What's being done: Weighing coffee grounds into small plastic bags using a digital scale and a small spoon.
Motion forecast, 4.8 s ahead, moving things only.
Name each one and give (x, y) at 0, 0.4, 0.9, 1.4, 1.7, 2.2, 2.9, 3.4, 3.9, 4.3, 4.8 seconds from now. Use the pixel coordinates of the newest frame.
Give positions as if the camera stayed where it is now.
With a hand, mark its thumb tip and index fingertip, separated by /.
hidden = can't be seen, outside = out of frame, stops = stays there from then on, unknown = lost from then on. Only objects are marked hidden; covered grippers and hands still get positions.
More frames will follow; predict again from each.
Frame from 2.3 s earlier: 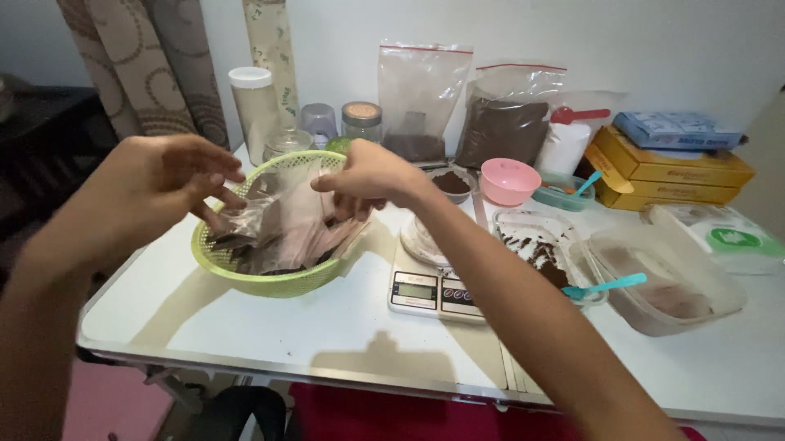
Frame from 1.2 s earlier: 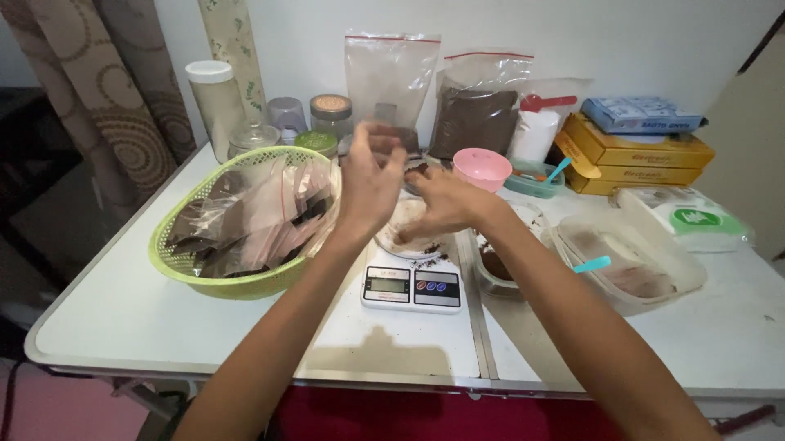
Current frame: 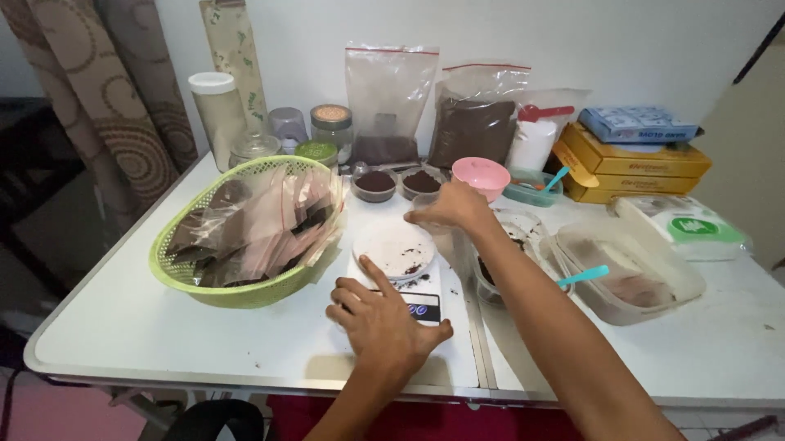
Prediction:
white digital kitchen scale: (395, 278) (385, 287) (389, 296) (456, 240) (492, 203) (494, 190) (504, 178) (485, 178) (476, 185) (446, 197) (415, 267)
small clear plastic cup: (428, 211) hidden hidden hidden hidden hidden (468, 212) stops
left hand: (451, 328)/(361, 259) (443, 340)/(349, 272) (446, 354)/(351, 276) (489, 327)/(446, 207) (499, 240)/(458, 174) (482, 188)/(477, 178) (515, 171)/(481, 164) (480, 165)/(452, 166) (449, 169)/(453, 169) (409, 196)/(392, 200) (366, 290)/(365, 272)
right hand: (406, 217)/(444, 220) (374, 210)/(391, 202) (358, 219)/(370, 230) (430, 157)/(444, 186) (514, 131)/(518, 163) (536, 131)/(527, 156) (530, 204)/(530, 168) (520, 209)/(549, 158) (487, 224)/(500, 170) (517, 198)/(518, 189) (438, 294)/(439, 261)

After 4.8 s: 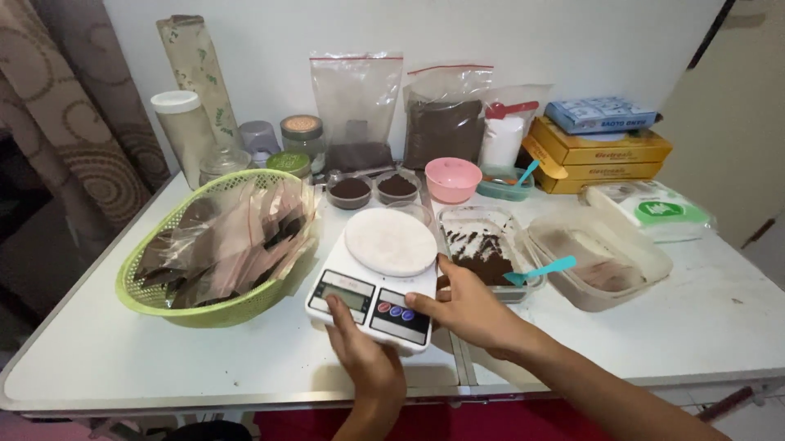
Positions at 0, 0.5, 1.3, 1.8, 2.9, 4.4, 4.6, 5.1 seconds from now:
white digital kitchen scale: (379, 273) (365, 293) (368, 271) (369, 271) (370, 270) (371, 269) (372, 272) (378, 269)
small clear plastic cup: (397, 218) (397, 218) (397, 218) (397, 218) (366, 220) (379, 226) stops
left hand: (331, 300)/(334, 281) (330, 311)/(320, 302) (379, 327)/(337, 288) (375, 326)/(340, 290) (352, 322)/(319, 266) (355, 321)/(342, 297) (358, 323)/(348, 290) (365, 322)/(349, 295)
right hand: (404, 297)/(406, 264) (393, 306)/(391, 294) (390, 289)/(409, 294) (401, 300)/(417, 312) (387, 242)/(380, 241) (386, 299)/(410, 290) (388, 299)/(411, 292) (396, 282)/(421, 289)

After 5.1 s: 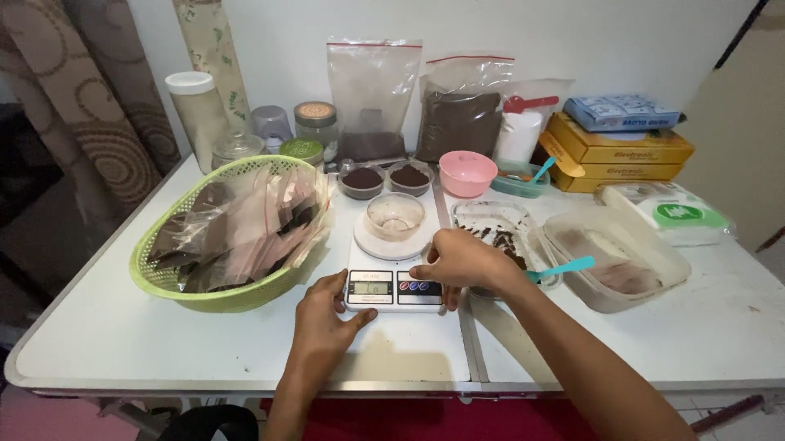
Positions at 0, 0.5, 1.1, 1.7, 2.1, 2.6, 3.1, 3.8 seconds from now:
teal plastic spoon: (559, 269) (559, 269) (525, 244) (513, 259) (513, 238) (525, 233) (531, 229) (532, 227)
left hand: (375, 313)/(360, 286) (375, 304)/(352, 262) (486, 227)/(491, 214) (464, 216)/(471, 216) (461, 215)/(464, 209) (471, 222)/(472, 216) stops
right hand: (410, 275)/(435, 283) (546, 247)/(582, 252) (519, 226)/(532, 247) (515, 255)/(508, 258) (515, 221)/(520, 241) (524, 217)/(532, 235) (532, 213)/(538, 232) (533, 210)/(528, 228)

